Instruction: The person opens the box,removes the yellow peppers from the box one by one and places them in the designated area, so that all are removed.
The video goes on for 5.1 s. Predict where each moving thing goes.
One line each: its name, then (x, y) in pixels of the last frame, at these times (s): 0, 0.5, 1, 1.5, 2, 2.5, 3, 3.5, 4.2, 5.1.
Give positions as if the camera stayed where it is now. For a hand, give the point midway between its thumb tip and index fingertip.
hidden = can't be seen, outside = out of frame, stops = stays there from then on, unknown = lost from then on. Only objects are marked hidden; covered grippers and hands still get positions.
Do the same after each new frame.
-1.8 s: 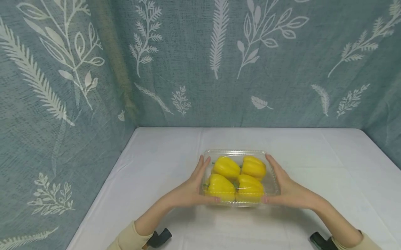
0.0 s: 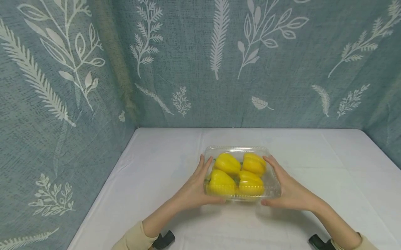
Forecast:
left hand: (207, 175) (209, 174) (209, 173) (209, 171) (206, 170) (206, 170) (203, 169) (201, 170) stops

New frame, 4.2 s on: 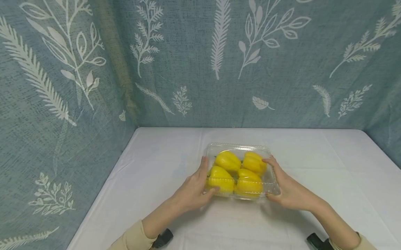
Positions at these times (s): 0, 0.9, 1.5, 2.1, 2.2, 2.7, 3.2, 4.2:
right hand: (251, 175) (251, 175) (252, 175) (254, 175) (253, 174) (252, 164) (253, 152) (254, 134)

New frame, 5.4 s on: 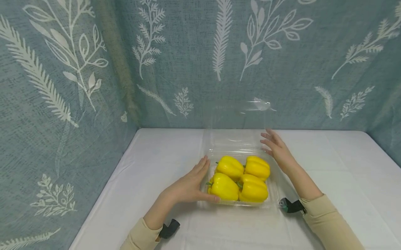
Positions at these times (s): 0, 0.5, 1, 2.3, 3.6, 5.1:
right hand: (252, 134) (251, 141) (253, 147) (244, 168) (240, 170) (240, 169)

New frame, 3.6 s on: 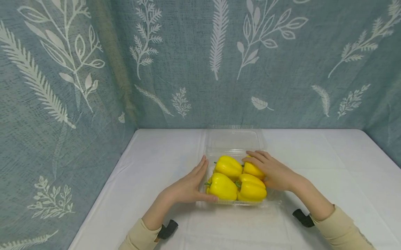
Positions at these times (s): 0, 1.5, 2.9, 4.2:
yellow bell pepper: (255, 168) (255, 167) (258, 160) (273, 149)
right hand: (238, 169) (239, 168) (243, 160) (258, 148)

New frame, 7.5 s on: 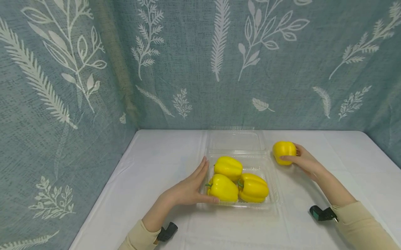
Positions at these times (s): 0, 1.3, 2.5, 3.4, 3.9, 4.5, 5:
right hand: (273, 150) (269, 149) (241, 175) (238, 183) (237, 185) stops

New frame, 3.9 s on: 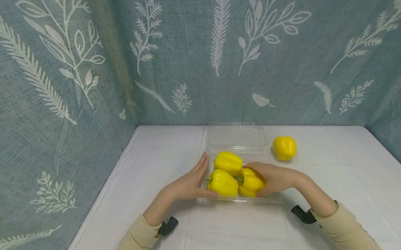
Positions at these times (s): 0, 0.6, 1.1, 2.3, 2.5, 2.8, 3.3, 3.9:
yellow bell pepper: (253, 183) (252, 182) (252, 182) (257, 173) (260, 170) (265, 166) (278, 160) (296, 153)
right hand: (237, 181) (236, 183) (236, 183) (242, 173) (244, 170) (249, 166) (263, 159) (282, 149)

